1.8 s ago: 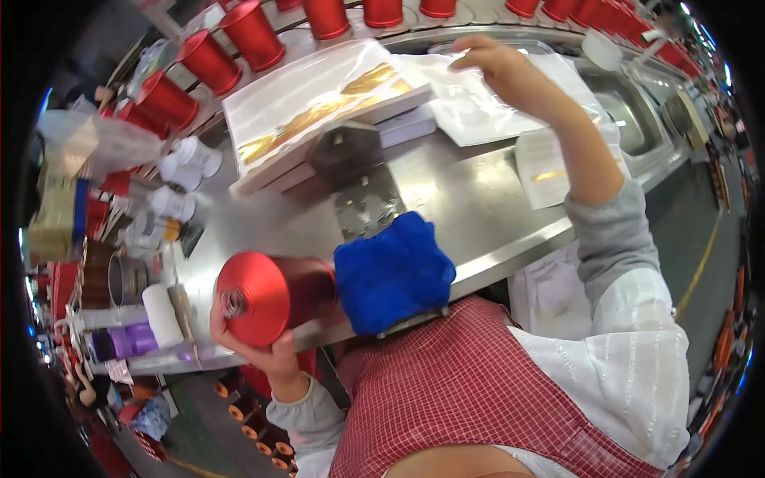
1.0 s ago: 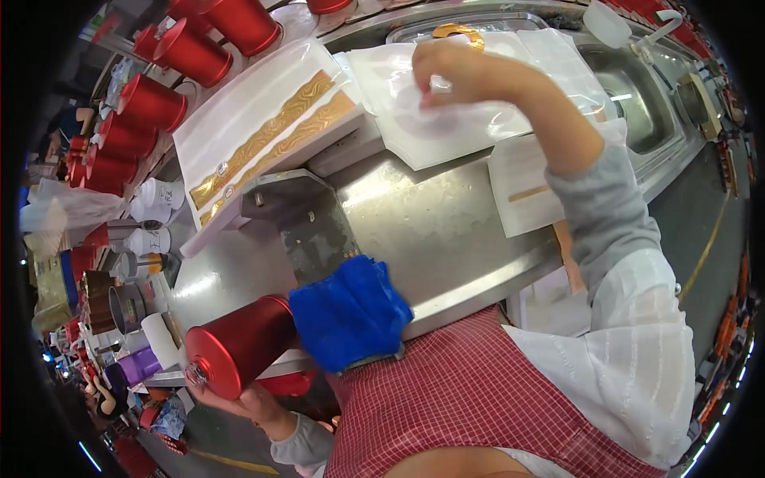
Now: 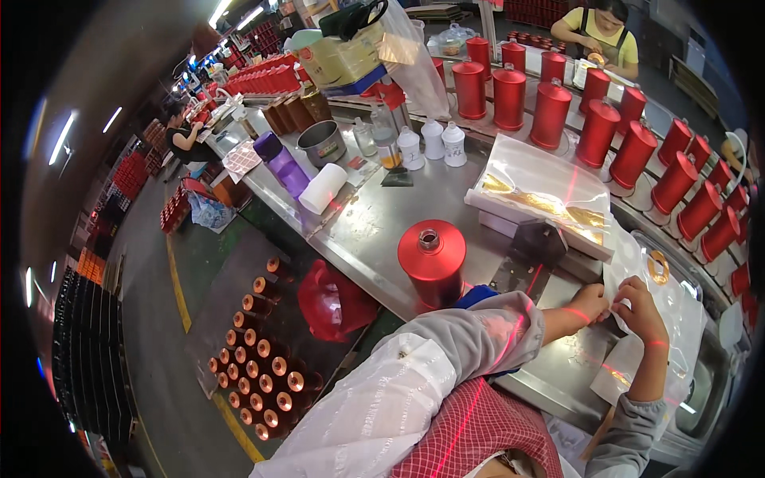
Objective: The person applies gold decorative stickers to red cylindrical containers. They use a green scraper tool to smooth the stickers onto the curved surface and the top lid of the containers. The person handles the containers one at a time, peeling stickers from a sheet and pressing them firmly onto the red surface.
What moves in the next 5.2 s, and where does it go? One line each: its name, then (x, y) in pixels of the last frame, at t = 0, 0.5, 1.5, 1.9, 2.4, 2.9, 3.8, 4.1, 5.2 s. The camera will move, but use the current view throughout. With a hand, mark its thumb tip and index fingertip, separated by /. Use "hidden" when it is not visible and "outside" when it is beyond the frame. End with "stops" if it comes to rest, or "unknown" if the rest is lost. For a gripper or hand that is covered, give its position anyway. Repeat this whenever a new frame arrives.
translucent cover sheet: (651, 293) (651, 288) (647, 296) (645, 294) (663, 303) (683, 307) outside hidden hidden
left hand: (607, 305)/(608, 304) (606, 301)/(607, 305) (595, 304)/(598, 303) (595, 303)/(591, 304) (593, 300)/(590, 304) (594, 302)/(591, 303) (591, 293)/(592, 291) (590, 294)/(591, 291) (591, 306)/(592, 297)
right hand: (615, 311)/(620, 303) (616, 309)/(618, 303) (607, 308)/(605, 302) (623, 299)/(623, 295) (650, 283)/(670, 281) (694, 274)/(690, 268) outside (672, 460)/(678, 451) (682, 281)/(684, 287)

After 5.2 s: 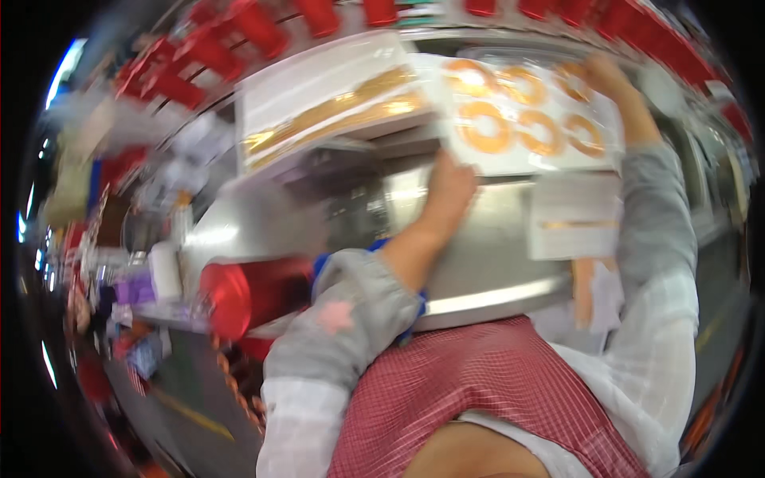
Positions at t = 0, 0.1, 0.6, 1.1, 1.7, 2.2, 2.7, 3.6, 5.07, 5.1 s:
red cylindrical bottle: (253, 295) (253, 295) (253, 295) (251, 288) (253, 281) (251, 285) (252, 283) (252, 283) (257, 267) (256, 267)
gold ring sticker: (574, 81) (581, 79) (282, 150) (258, 256) (258, 258) (254, 260) (254, 260) (255, 259) (261, 251) (261, 250)
small white cloth wad: hidden hidden (196, 316) hidden hidden hidden hidden hidden (241, 299) (234, 297)
left hand: (476, 166)/(470, 154) (497, 174)/(477, 144) (244, 329)/(204, 308) (220, 302)/(214, 253) (226, 299)/(219, 248) (225, 304)/(218, 248) unknown
right hand: (578, 70)/(584, 75) (585, 66)/(590, 70) (255, 146)/(262, 141) (257, 259)/(275, 259) (251, 281)/(247, 242) (244, 287)/(240, 241) (242, 284)/(241, 239) (241, 297)/(245, 241) (254, 263)/(251, 226) (256, 262)/(252, 226)

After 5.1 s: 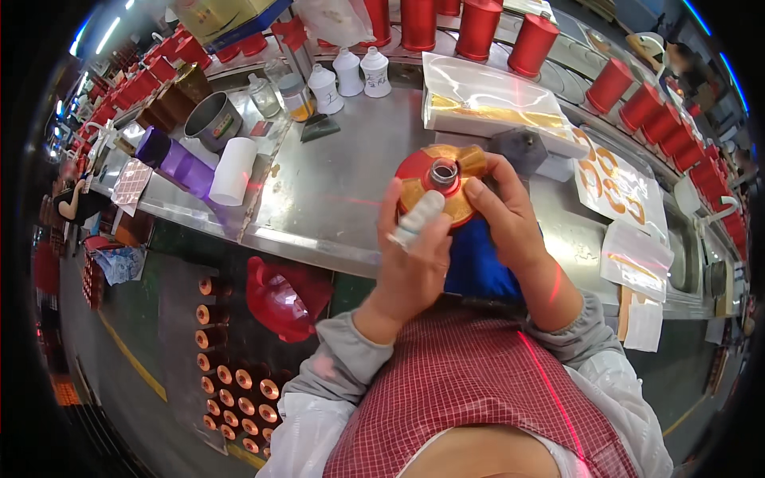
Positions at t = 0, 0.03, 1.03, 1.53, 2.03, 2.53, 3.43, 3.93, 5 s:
gold ring sticker: (445, 185) (445, 185) (440, 191) (437, 193) (440, 189) (437, 195) (429, 199) (426, 193) (427, 193)
small white cloth wad: (417, 217) (409, 212) (382, 185) (392, 170) (395, 174) hidden hidden (399, 159) hidden
left hand: (448, 236)/(442, 213) (444, 236)/(439, 213) (470, 233)/(399, 177) (466, 235)/(389, 172) (452, 237)/(380, 164) (459, 241)/(396, 172) (425, 230)/(398, 165) (362, 187)/(388, 153) (409, 203)/(398, 158)
right hand: (465, 185)/(460, 157) (466, 186)/(461, 157) (467, 204)/(465, 174) (463, 188)/(464, 175) (464, 198)/(462, 163) (455, 207)/(457, 167) (451, 150)/(424, 149) (453, 253)/(465, 182) unknown

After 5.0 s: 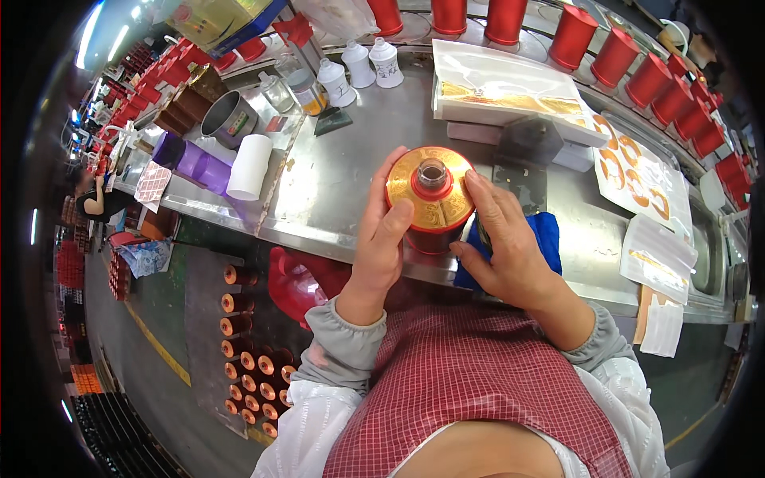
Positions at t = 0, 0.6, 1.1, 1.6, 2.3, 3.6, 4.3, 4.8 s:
green scraper: hidden hidden hidden hidden hidden hidden (533, 212) (488, 254)
small white cloth wad: hidden hidden hidden hidden hidden hidden (366, 178) (383, 165)

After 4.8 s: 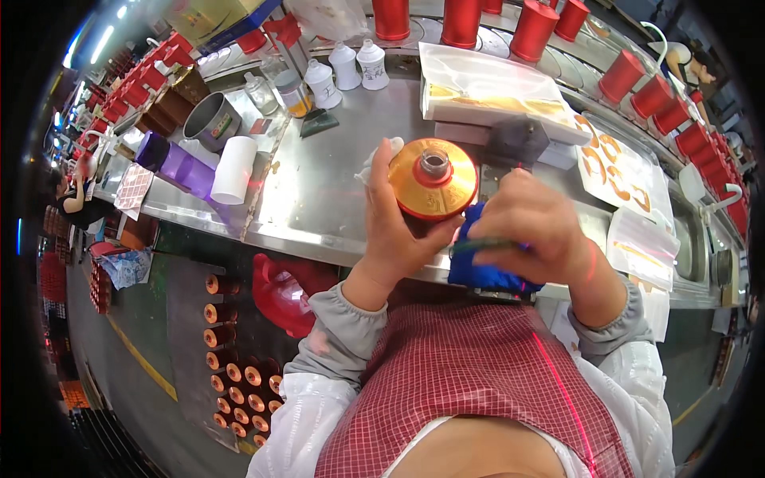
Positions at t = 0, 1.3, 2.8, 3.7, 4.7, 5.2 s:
green scraper: (488, 245) (466, 157) (470, 120) (459, 150) (459, 145) (471, 111)
left hand: (459, 218)/(380, 146) (451, 230)/(399, 149) (442, 220)/(416, 151) (446, 216)/(415, 155) (449, 209)/(411, 150) (441, 213)/(423, 149)
right hand: (484, 229)/(486, 212) (470, 132)/(475, 106) (460, 119)/(461, 98) (460, 124)/(462, 105) (459, 115)/(456, 97) (455, 116)/(453, 95)

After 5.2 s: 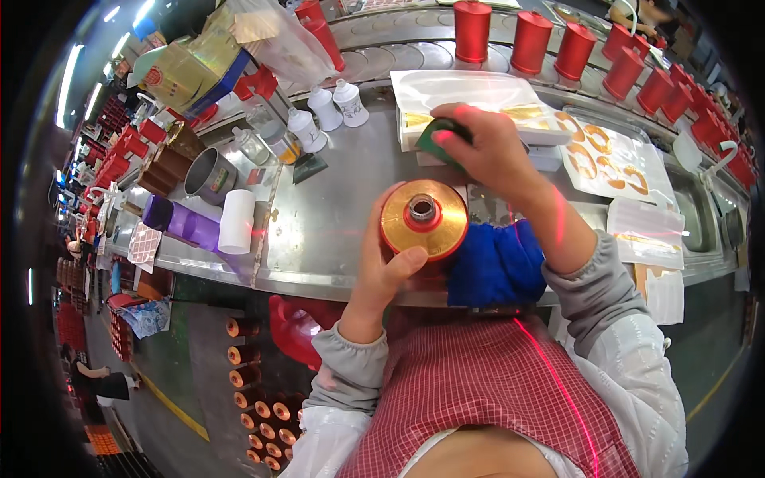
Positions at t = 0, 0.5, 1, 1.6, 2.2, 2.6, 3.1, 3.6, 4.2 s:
gold ring sticker: (423, 219) (425, 225) (429, 221) (434, 220) (432, 225) (429, 216) (425, 215) (429, 214) (422, 194)
green scraper: (442, 141) (434, 177) (419, 151) (386, 160) (461, 183) (451, 185) (484, 171) (413, 280) hidden
small white cloth wad: hidden hidden hidden hidden (392, 192) (445, 253) (406, 240) (372, 228) hidden
left hand: (424, 248)/(404, 186) (419, 250)/(409, 187) (423, 249)/(414, 188) (430, 251)/(421, 188) (445, 268)/(401, 182) (462, 270)/(460, 251) (443, 263)/(388, 181) (460, 245)/(379, 208) (438, 254)/(402, 186)
right hand: (428, 150)/(424, 128) (425, 152)/(423, 134) (407, 161)/(396, 143) (382, 189)/(361, 180) (447, 164)/(437, 156) (441, 167)/(436, 160) (476, 192)/(481, 170) (446, 282)/(436, 268) (462, 263)/(466, 194)

